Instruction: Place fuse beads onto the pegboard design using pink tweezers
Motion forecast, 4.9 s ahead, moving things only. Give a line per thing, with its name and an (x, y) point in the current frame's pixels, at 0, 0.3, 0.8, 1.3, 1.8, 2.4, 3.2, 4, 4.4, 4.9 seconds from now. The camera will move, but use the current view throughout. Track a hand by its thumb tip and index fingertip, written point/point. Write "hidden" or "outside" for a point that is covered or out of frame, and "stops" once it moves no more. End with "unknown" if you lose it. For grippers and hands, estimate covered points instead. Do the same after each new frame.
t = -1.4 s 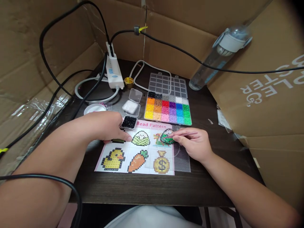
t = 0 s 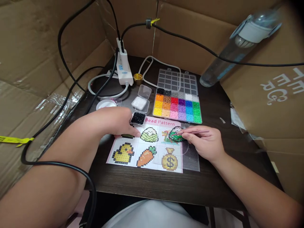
pink tweezers: (192, 133) (192, 133) (193, 133) (197, 131) (217, 110) (217, 113) (218, 113) (219, 111) (198, 132) (193, 134)
left hand: (139, 137)/(125, 132) (139, 136)/(125, 132) (140, 137)/(126, 134) (141, 137)/(124, 133) (142, 139)/(123, 131) (141, 139)/(123, 131) (140, 139)/(124, 130) (139, 134)/(125, 130) (144, 139)/(123, 132) (145, 139)/(125, 133)
right hand: (176, 132)/(179, 134) (176, 132)/(178, 134) (176, 133)/(178, 134) (181, 129)/(183, 130) (208, 106)/(212, 109) (204, 110)/(205, 112) (204, 108)/(206, 111) (206, 107)/(208, 110) (183, 130)/(185, 132) (177, 134)/(177, 135)

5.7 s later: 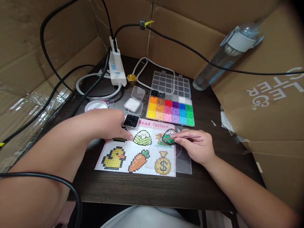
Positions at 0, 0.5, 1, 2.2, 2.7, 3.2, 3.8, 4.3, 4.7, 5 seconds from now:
pink tweezers: (186, 137) (186, 138) (198, 126) (209, 115) (210, 114) (189, 137) (184, 143) (183, 143) (187, 138) (186, 138)
left hand: (138, 143)/(118, 137) (136, 143)/(117, 137) (135, 143)/(115, 134) (128, 136)/(115, 134) (130, 138)/(115, 135) (133, 140)/(118, 136) stops
right hand: (170, 138)/(171, 139) (169, 138)/(170, 139) (188, 124)/(189, 124) (197, 112)/(198, 114) (200, 110)/(201, 113) (173, 135)/(174, 138) (169, 145)/(169, 146) (168, 144)/(169, 145) (171, 137)/(174, 139) (171, 137)/(172, 138)

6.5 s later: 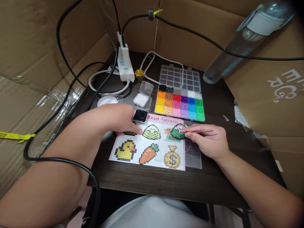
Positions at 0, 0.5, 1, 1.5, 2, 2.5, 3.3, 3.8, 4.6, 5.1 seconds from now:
pink tweezers: (196, 132) (202, 129) (201, 129) (203, 128) (204, 124) (206, 121) (221, 106) (222, 108) stops
right hand: (179, 132)/(181, 132) (185, 127)/(186, 129) (184, 128)/(185, 129) (185, 127)/(187, 127) (188, 123)/(189, 124) (192, 119)/(194, 119) (209, 103)/(209, 108) stops

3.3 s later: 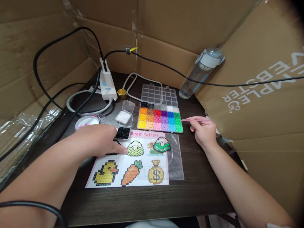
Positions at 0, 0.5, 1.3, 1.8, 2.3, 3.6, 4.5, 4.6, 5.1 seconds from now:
pink tweezers: (196, 120) (196, 121) (197, 121) (197, 122) (197, 122) (198, 121) (177, 143) stops
left hand: (126, 152)/(108, 149) (125, 151)/(110, 149) (128, 152)/(109, 148) (126, 149)/(109, 147) (127, 151)/(109, 149) (126, 151)/(112, 147) (129, 153)/(112, 148) stops
right hand: (186, 117)/(187, 121) (186, 119)/(187, 121) (186, 119)/(186, 121) (186, 119)/(187, 121) (186, 119)/(187, 121) (188, 119)/(188, 121) (163, 145)/(163, 146) stops

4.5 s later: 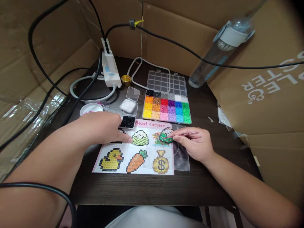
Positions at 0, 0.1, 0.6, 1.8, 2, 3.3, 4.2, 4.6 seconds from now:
pink tweezers: (183, 134) (183, 135) (183, 135) (206, 112) (206, 112) (208, 111) (184, 133) (183, 133)
left hand: (134, 141)/(116, 137) (134, 142)/(116, 137) (136, 141)/(118, 136) (131, 136)/(114, 134) (131, 137)/(114, 134) (129, 137)/(115, 131) (134, 142)/(116, 137) (135, 142)/(118, 136)
right hand: (169, 136)/(169, 137) (168, 136)/(169, 137) (168, 136)/(168, 137) (194, 109)/(194, 112) (193, 109)/(193, 112) (197, 108)/(197, 112) (168, 136)/(170, 137) (168, 136)/(170, 136)

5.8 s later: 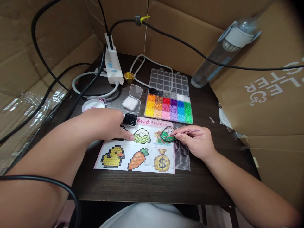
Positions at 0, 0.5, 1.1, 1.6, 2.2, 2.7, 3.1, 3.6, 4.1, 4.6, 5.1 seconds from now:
pink tweezers: (185, 132) (189, 133) (191, 130) (191, 129) (211, 110) (208, 111) (207, 112) (207, 112) (212, 117) (188, 133) (186, 132)
left hand: (136, 140)/(119, 135) (133, 141)/(117, 135) (131, 140)/(115, 134) (133, 139)/(117, 134) (129, 136)/(115, 131) (130, 135)/(115, 132) (131, 136)/(116, 133) (130, 134)/(115, 130) (131, 136)/(116, 132) stops
right hand: (169, 134)/(172, 135) (173, 133)/(175, 135) (175, 130)/(177, 131) (177, 129)/(177, 130) (200, 106)/(200, 111) (197, 108)/(197, 111) (196, 109)/(195, 113) (195, 109)/(196, 113) (197, 113)/(196, 118) (173, 133)/(174, 134) (170, 134)/(173, 135)

